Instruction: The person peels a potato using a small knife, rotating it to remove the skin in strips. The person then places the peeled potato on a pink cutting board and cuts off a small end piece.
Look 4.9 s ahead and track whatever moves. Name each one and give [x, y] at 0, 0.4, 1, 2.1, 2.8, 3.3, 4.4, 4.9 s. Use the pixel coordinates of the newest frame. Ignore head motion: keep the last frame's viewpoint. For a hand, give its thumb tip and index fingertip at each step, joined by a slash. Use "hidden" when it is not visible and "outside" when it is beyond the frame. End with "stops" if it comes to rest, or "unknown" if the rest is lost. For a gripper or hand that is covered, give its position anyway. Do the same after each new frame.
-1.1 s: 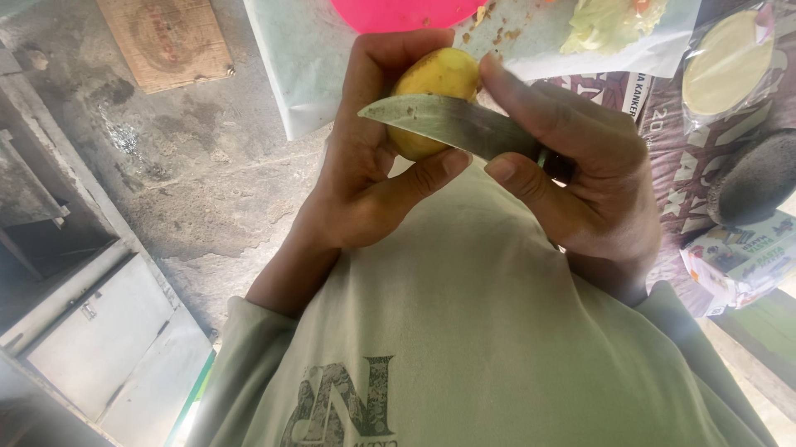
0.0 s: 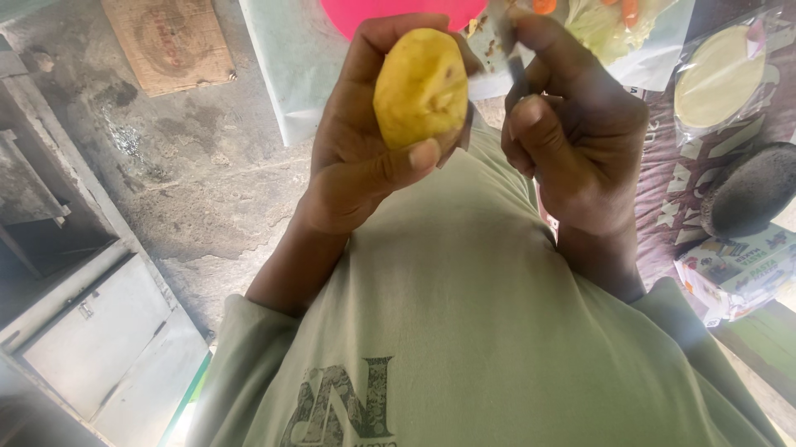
yellow potato: [420, 89] [393, 61] [386, 75] [386, 102] [393, 97] [410, 101] [391, 99] [387, 103]
small knife: [515, 65] [543, 23] [447, 114] [431, 125] [433, 98] [455, 73] [440, 142] [435, 132]
left hand: [431, 149]/[423, 38] [393, 100]/[383, 5] [320, 59]/[361, 42] [344, 120]/[358, 84] [355, 111]/[378, 76] [360, 92]/[393, 78] [319, 79]/[369, 79] [312, 77]/[366, 82]
right hand: [524, 97]/[524, 29] [549, 43]/outside [468, 154]/[476, 56] [454, 153]/[439, 79] [455, 141]/[446, 71] [482, 122]/[475, 48] [467, 171]/[453, 83] [457, 166]/[452, 97]

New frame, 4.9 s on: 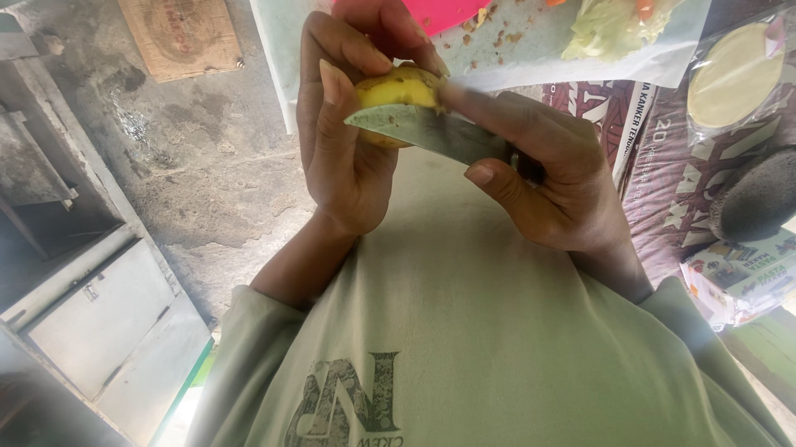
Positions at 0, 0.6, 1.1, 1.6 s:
yellow potato: [398, 106] [389, 112] [394, 115] [380, 95]
small knife: [445, 134] [429, 131] [428, 124] [559, 51]
left hand: [324, 79]/[377, 83] [322, 91]/[368, 87] [337, 98]/[377, 86] [297, 46]/[365, 62]
right hand: [467, 168]/[464, 99] [455, 167]/[451, 104] [454, 161]/[450, 95] [567, 45]/outside

